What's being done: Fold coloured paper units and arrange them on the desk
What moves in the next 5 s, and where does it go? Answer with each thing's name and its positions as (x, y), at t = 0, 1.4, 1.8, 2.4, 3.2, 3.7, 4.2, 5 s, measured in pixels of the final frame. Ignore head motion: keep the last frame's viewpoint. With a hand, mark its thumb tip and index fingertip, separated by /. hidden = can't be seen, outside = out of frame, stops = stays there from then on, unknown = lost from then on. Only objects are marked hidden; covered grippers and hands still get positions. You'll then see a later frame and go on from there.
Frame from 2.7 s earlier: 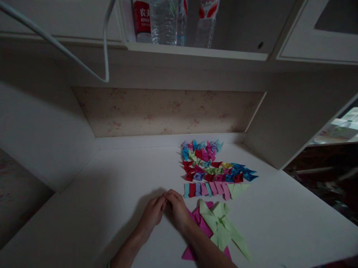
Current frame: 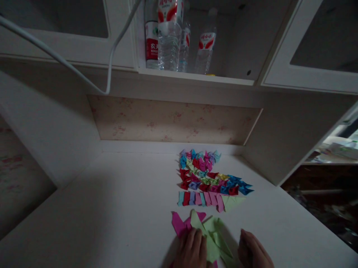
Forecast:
magenta and light green folded papers: (202, 234) hidden (108, 162) stops
bunch of multicoloured folded paper triangles: (208, 199) (208, 199) (208, 199) (205, 204) (172, 221) (139, 221) (118, 164) (129, 158)

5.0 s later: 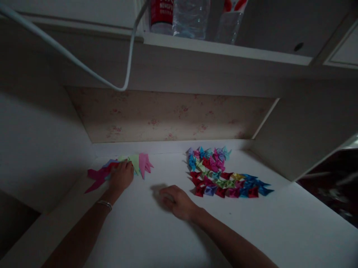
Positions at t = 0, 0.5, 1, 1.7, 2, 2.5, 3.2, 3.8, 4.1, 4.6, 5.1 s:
pile of colourful origami cranes: (219, 176) (219, 176) (222, 176) (208, 176) (194, 179) (164, 190) (130, 166) (119, 169) (120, 170) (118, 169) (147, 163)
left hand: (134, 170)/(133, 165) (149, 170)/(143, 167) (223, 202)/(216, 177) (202, 201)/(200, 186) (183, 205)/(183, 191) (165, 219)/(165, 198) (114, 165)/(115, 157) (146, 185)/(146, 175) (147, 183)/(146, 173) (142, 172)/(143, 166) (151, 198)/(154, 189)
right hand: (164, 199)/(159, 194) (257, 192)/(252, 189) (257, 174)/(255, 173) (218, 175)/(215, 174) (196, 176)/(193, 175) (168, 175)/(165, 175) (161, 158)/(160, 155) (142, 165)/(144, 156) (175, 159)/(173, 155) (235, 164)/(235, 165) (167, 159)/(166, 156)

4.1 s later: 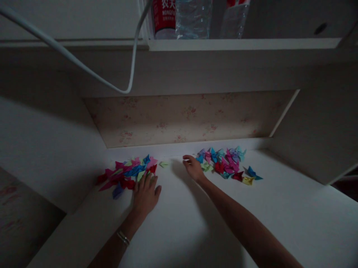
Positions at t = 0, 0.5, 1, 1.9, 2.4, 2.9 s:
pile of colourful origami cranes: (131, 173) (130, 173) (156, 166) (135, 170) (135, 172) (141, 169)
left hand: (158, 186)/(157, 176) (153, 175)/(153, 169) (163, 202)/(165, 192) (136, 184)/(136, 178) (143, 194)/(144, 184) (136, 210)/(137, 200)
right hand: (185, 161)/(183, 157) (251, 166)/(250, 167) (176, 161)/(175, 158) (244, 153)/(244, 151) (222, 151)/(223, 150) (172, 159)/(176, 151)

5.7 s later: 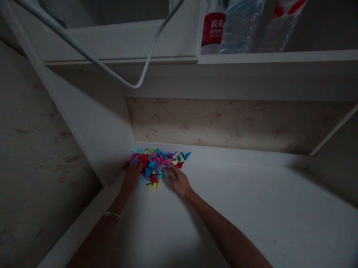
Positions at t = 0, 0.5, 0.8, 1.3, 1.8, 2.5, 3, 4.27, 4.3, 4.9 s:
right hand: (166, 178)/(165, 168) (212, 242)/(210, 252) (213, 247)/(211, 257) (211, 246)/(205, 244) (212, 250)/(204, 245) (216, 244)/(208, 245) (217, 243)/(206, 239) (215, 243)/(205, 248) (215, 244)/(205, 248) (211, 238)/(203, 237)

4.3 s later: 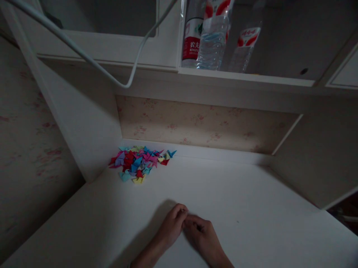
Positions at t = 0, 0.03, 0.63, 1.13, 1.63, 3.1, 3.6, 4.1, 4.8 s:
red origami crane: (164, 162) (164, 162) (164, 162) (164, 162) (164, 162) (164, 162) (164, 162) (166, 162) (175, 202)
left hand: (186, 211)/(188, 214) (185, 211)/(188, 213) (185, 208)/(186, 213) (184, 209)/(186, 213) (184, 210)/(187, 214) (184, 211)/(186, 214) (179, 204)/(181, 205) (178, 206)/(180, 208) (173, 200)/(174, 198)
right hand: (186, 219)/(179, 225) (186, 220)/(179, 225) (184, 217)/(178, 218) (185, 216)/(179, 219) (185, 218)/(180, 220) (185, 219)/(180, 223) (176, 179)/(174, 182) (165, 163)/(166, 160) (183, 202)/(179, 204)

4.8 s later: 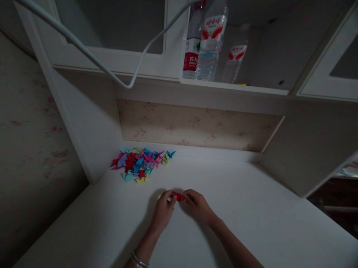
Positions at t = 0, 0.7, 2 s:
red origami crane: (178, 197) (183, 198) (187, 196)

